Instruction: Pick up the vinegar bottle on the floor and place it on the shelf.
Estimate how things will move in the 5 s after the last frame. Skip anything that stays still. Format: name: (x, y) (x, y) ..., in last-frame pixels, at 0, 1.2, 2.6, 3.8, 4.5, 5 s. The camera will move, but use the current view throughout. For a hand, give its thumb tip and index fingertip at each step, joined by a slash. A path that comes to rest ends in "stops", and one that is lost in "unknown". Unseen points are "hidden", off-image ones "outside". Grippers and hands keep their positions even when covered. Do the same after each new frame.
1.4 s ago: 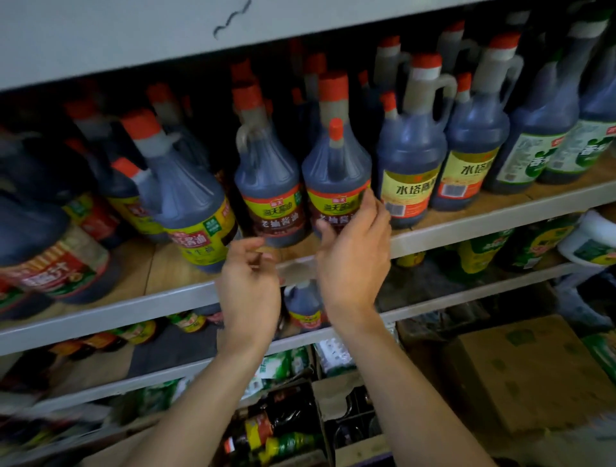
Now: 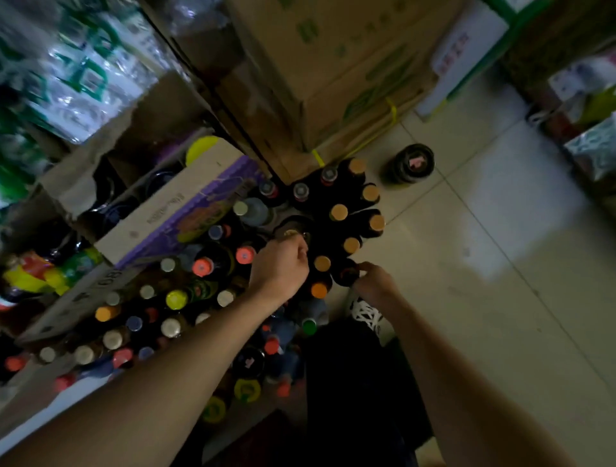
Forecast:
green-capped rice vinegar jug: (312, 312) (308, 327) (163, 267) hidden hidden hidden
left hand: (298, 248)/(304, 250) (255, 315)/(264, 298) (160, 278)/(178, 268) unknown
right hand: (358, 284)/(355, 271) (301, 329)/(316, 328) (269, 344)/(276, 323) unknown

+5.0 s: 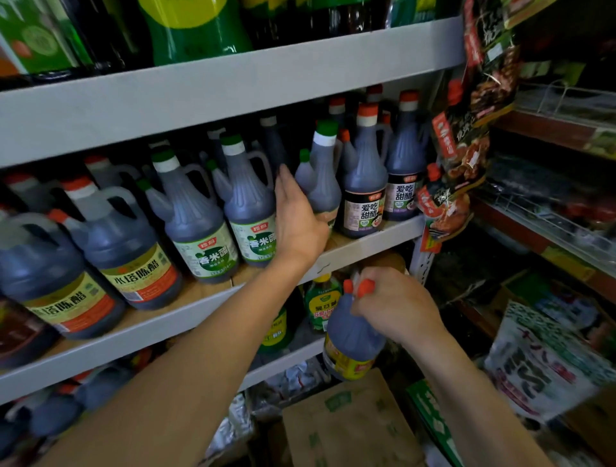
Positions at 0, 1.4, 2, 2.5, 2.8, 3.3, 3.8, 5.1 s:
green-capped rice vinegar jug: (321, 183) (305, 195) (308, 192) (307, 193) (301, 194) (301, 194) (301, 194) hidden
yellow-label light soy sauce jug: (353, 334) (357, 382) (356, 391) (346, 381) (334, 401) outside outside outside
left hand: (330, 211)/(282, 166) (313, 189)/(310, 180) (298, 201)/(323, 183) (304, 200)/(329, 180) (322, 352)/(329, 325) outside outside outside
right hand: (354, 294)/(362, 301) (358, 350)/(357, 340) (356, 351)/(365, 361) (350, 351)/(356, 353) (331, 359)/(340, 352) (110, 335)/(148, 364) outside outside

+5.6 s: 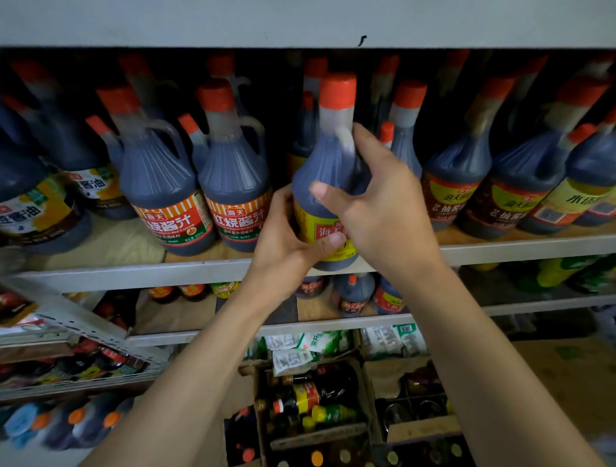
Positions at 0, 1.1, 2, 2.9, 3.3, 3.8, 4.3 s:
yellow-label light soy sauce jug: (329, 188) (431, 249) (437, 256) (339, 188) (325, 171) (330, 169) (320, 182)
yellow-label light soy sauce jug: (307, 135) (307, 135) (312, 148) (314, 120) (314, 120) (314, 120) hidden
left hand: (338, 239)/(305, 195) (326, 207)/(326, 192) (322, 131)/(296, 126) (335, 208)/(311, 163) (344, 181)/(312, 126) (340, 174)/(309, 130) (326, 189)/(294, 133)
right hand: (312, 187)/(331, 139) (385, 308)/(429, 235) (382, 314)/(433, 244) (303, 245)/(352, 189) (307, 227)/(355, 175) (331, 220)/(344, 210) (307, 227)/(352, 190)

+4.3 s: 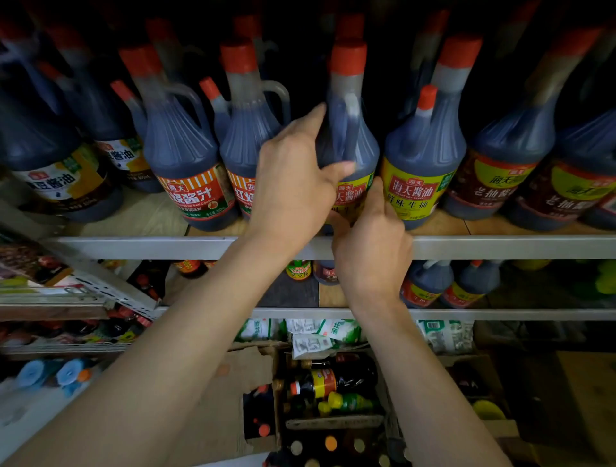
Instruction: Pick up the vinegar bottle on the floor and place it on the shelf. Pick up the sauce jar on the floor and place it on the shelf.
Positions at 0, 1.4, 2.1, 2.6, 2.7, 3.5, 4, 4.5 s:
yellow-label light soy sauce jug: (346, 154) hidden hidden hidden hidden (335, 194) stops
maroon-label dark soy sauce jug: hidden outside outside outside outside (550, 423) (428, 428) (319, 401)
left hand: (353, 164)/(322, 101) outside outside outside outside (582, 442)/(558, 423) (400, 387)/(416, 423) (310, 376)/(313, 406)
right hand: (331, 207)/(383, 168) outside outside outside outside (582, 414)/(553, 336) (465, 375)/(448, 360) (343, 367)/(345, 338)

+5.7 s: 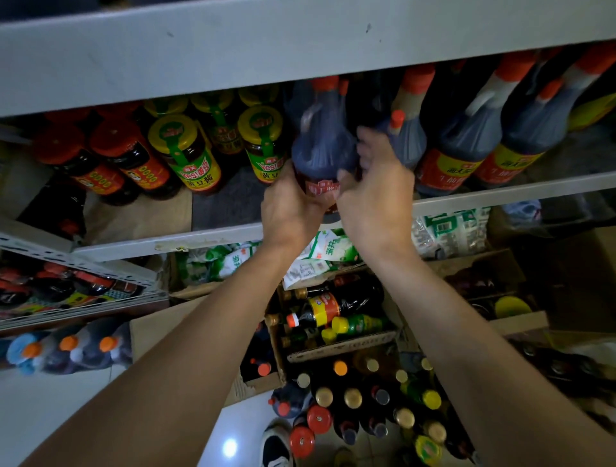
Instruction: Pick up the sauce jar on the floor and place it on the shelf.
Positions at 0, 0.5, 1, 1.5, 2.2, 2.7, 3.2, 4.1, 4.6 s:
left hand: (333, 188)/(302, 163) (347, 182)/(308, 158) (341, 188)/(301, 158) (325, 197)/(298, 157) (372, 358)/(380, 357) (389, 437)/(393, 435) (375, 424)/(379, 422) unknown
right hand: (340, 176)/(353, 133) (343, 217)/(350, 188) (328, 207)/(333, 194) (345, 229)/(353, 179) (417, 381)/(407, 378) outside outside unknown

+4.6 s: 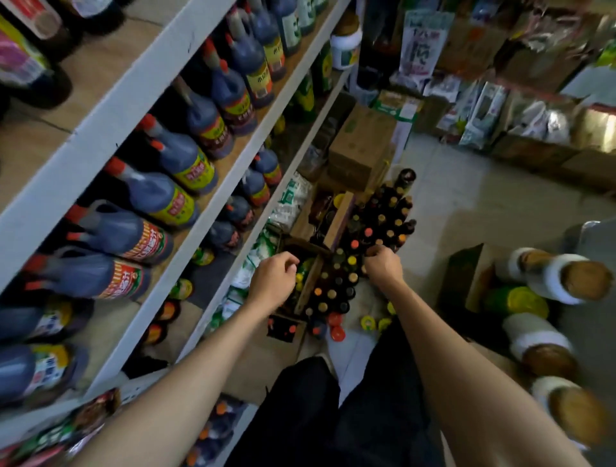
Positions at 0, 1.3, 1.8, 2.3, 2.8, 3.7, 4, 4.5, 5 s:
orange-and-white-label soy sauce jug: (318, 326) (317, 332) (324, 252) (298, 155) (305, 163) (230, 151) (184, 209) (134, 345) (64, 352)
left hand: (293, 263)/(298, 263) (304, 317)/(308, 314) (303, 226)/(321, 235) (258, 115)/(302, 122) (257, 119)/(294, 113) (183, 139)/(242, 126) (133, 221)/(196, 180) (122, 348)/(126, 324) (45, 406)/(56, 388)
right hand: (369, 262)/(365, 255) (317, 336)/(318, 333) (337, 249)/(341, 252) (317, 61)/(334, 90) (320, 42)/(311, 69) (237, 117)/(199, 62) (185, 195)/(158, 140) (123, 380)/(135, 295) (52, 394)/(70, 318)

